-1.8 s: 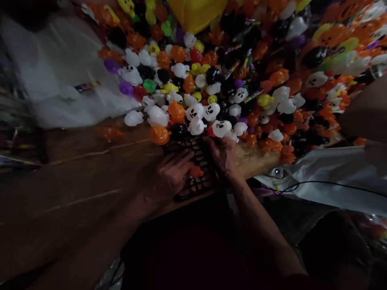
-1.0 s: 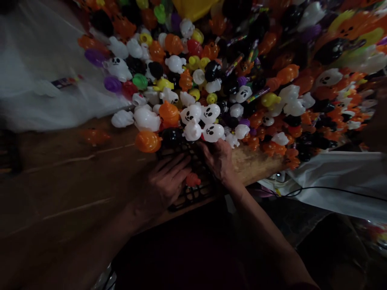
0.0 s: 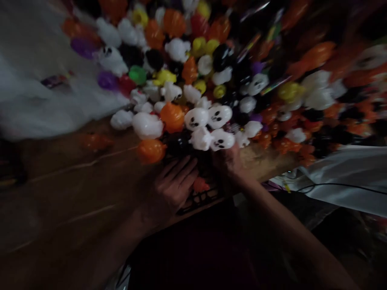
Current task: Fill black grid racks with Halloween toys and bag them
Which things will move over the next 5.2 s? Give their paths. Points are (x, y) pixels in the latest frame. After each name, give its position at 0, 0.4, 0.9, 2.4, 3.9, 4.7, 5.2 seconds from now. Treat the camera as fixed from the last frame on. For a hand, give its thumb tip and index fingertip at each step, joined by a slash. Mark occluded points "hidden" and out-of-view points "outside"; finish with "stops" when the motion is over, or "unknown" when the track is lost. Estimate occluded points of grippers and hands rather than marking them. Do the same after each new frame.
black grid rack: (195, 180) (189, 174) (196, 191) (196, 191) (198, 177) (193, 180) (193, 180)
small orange-topped toy wand: (200, 185) (197, 187) (219, 171) (150, 206) (136, 211) (206, 194) (72, 243)
white ghost toy wand: hidden hidden hidden (209, 185) (157, 183) stops
left hand: (183, 183)/(196, 173) (191, 187)/(201, 177) (220, 173)/(220, 167) (160, 205)/(161, 191) (156, 208)/(157, 196) (212, 192)/(211, 185) (121, 211)/(123, 199)
right hand: (202, 141)/(199, 142) (218, 151)/(207, 144) (313, 83)/(297, 85) (192, 180)/(191, 177) (177, 176)/(167, 167) (213, 132)/(216, 136) (261, 173)/(256, 165)

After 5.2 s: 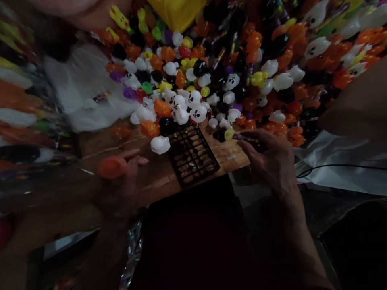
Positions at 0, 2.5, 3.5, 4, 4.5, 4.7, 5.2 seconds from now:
small orange-topped toy wand: (113, 168) (155, 128) (155, 119) (159, 117) (197, 142) (208, 150) (202, 149)
orange pumpkin toy wand: hidden (252, 59) (175, 137) (174, 136) (173, 132) stops
small yellow toy: hidden (147, 145) (141, 137) (142, 134) (184, 153) (197, 158) (191, 157)
left hand: (138, 156)/(140, 154) (159, 132)/(161, 126) (157, 124)/(159, 121) (157, 125)/(161, 120) unknown
right hand: (236, 137)/(234, 133) (242, 95)/(237, 98) (176, 144)/(177, 147) (174, 143)/(177, 145) (198, 136)/(195, 134) (231, 106)/(225, 107) (235, 45)/(239, 50)

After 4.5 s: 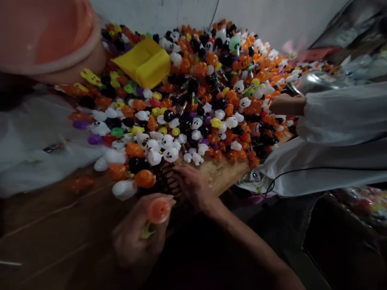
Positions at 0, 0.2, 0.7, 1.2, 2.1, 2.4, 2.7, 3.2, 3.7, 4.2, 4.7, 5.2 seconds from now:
small orange-topped toy wand: (169, 181) (182, 185) (176, 184) (179, 180) (165, 199) (142, 220) (150, 208) (142, 202) (144, 225) (115, 208) (74, 183) (150, 161)
black Halloween toy wand: hidden hidden (193, 88) (198, 136) (173, 175) (187, 168) (178, 167) (179, 164) (190, 168) (167, 172) (158, 173) hidden
small yellow toy: (157, 195) (171, 198) (166, 196) (170, 190) (159, 212) (135, 235) (142, 222) (136, 216) (131, 240) (100, 230) (53, 215) (131, 160)
right hand: (170, 174)/(167, 172) (196, 143)/(192, 144) (192, 99)/(196, 102) (200, 155)/(205, 155) (180, 196)/(180, 194) (180, 189)/(181, 183) (172, 182)/(170, 181) (165, 177)/(166, 180) (172, 179)/(172, 180) (184, 182)/(179, 177) (160, 173)/(156, 169) (159, 174)/(152, 173)

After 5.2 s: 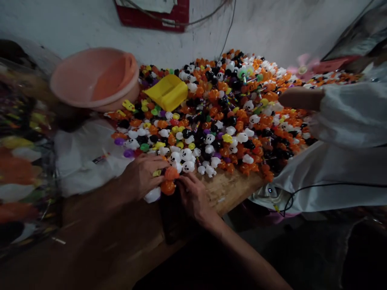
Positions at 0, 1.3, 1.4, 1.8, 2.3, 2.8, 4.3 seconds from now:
small orange-topped toy wand: (171, 173) (171, 167) (170, 167) (170, 170) (170, 168) (178, 175) (190, 188)
white ghost toy wand: hidden (201, 166) (201, 169) (193, 186) (200, 179) (192, 174) hidden
left hand: (165, 174)/(169, 174) (172, 170)/(164, 173) (172, 169)/(162, 174) (173, 169)/(162, 175) (172, 171)/(165, 174) (172, 172)/(171, 170) (181, 180)/(187, 177)
right hand: (179, 185)/(172, 184) (198, 180)/(200, 181) (200, 183)/(199, 184) (202, 191)/(202, 189) (198, 190)/(200, 193) (183, 187)/(183, 190) (180, 193)/(179, 191)

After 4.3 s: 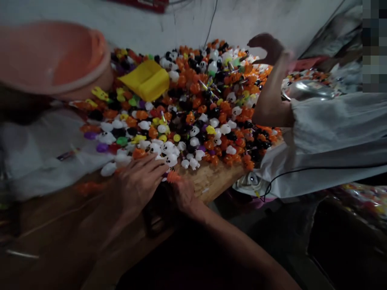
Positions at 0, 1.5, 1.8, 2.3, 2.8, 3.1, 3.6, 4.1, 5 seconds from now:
small orange-topped toy wand: (173, 177) (173, 163) (162, 151) (162, 157) (170, 157) (170, 157) (165, 156) stops
orange pumpkin toy wand: hidden hidden hidden hidden hidden hidden hidden (180, 174) (178, 164)
small yellow toy: hidden hidden (141, 163) (145, 163) (155, 161) (154, 162) (149, 163) stops
left hand: (162, 169)/(170, 166) (160, 168)/(170, 163) (162, 156)/(161, 147) (162, 157)/(163, 155) (166, 158)/(163, 160) (162, 158)/(161, 160) (161, 159)/(160, 158) (158, 162)/(155, 155) (157, 159)/(154, 156)
right hand: (165, 184)/(164, 183) (193, 114)/(192, 112) (192, 171)/(191, 168) (174, 169)/(169, 168) (171, 170)/(167, 171) (187, 149)/(185, 151) (179, 119)/(176, 120) (192, 178)/(191, 176) (175, 173)/(174, 176)

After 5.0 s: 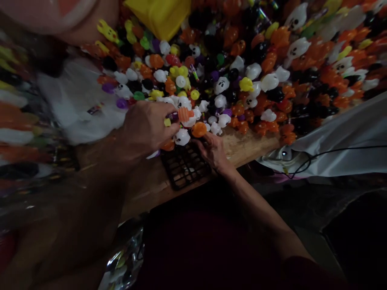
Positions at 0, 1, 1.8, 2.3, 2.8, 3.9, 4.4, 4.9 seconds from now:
small orange-topped toy wand: (184, 115) (186, 118) (199, 143) (206, 157) (241, 132) hidden hidden hidden
orange pumpkin toy wand: (199, 129) (200, 134) (186, 125) stops
small yellow toy: (167, 122) (170, 126) (187, 158) (197, 176) hidden hidden hidden hidden
right hand: (196, 139)/(194, 142) (198, 143)/(198, 148) (189, 144)/(187, 140) (228, 148)/(221, 146) (236, 137)/(235, 144) (222, 70)/(216, 72) (240, 1)/outside (224, 43)/(216, 30)

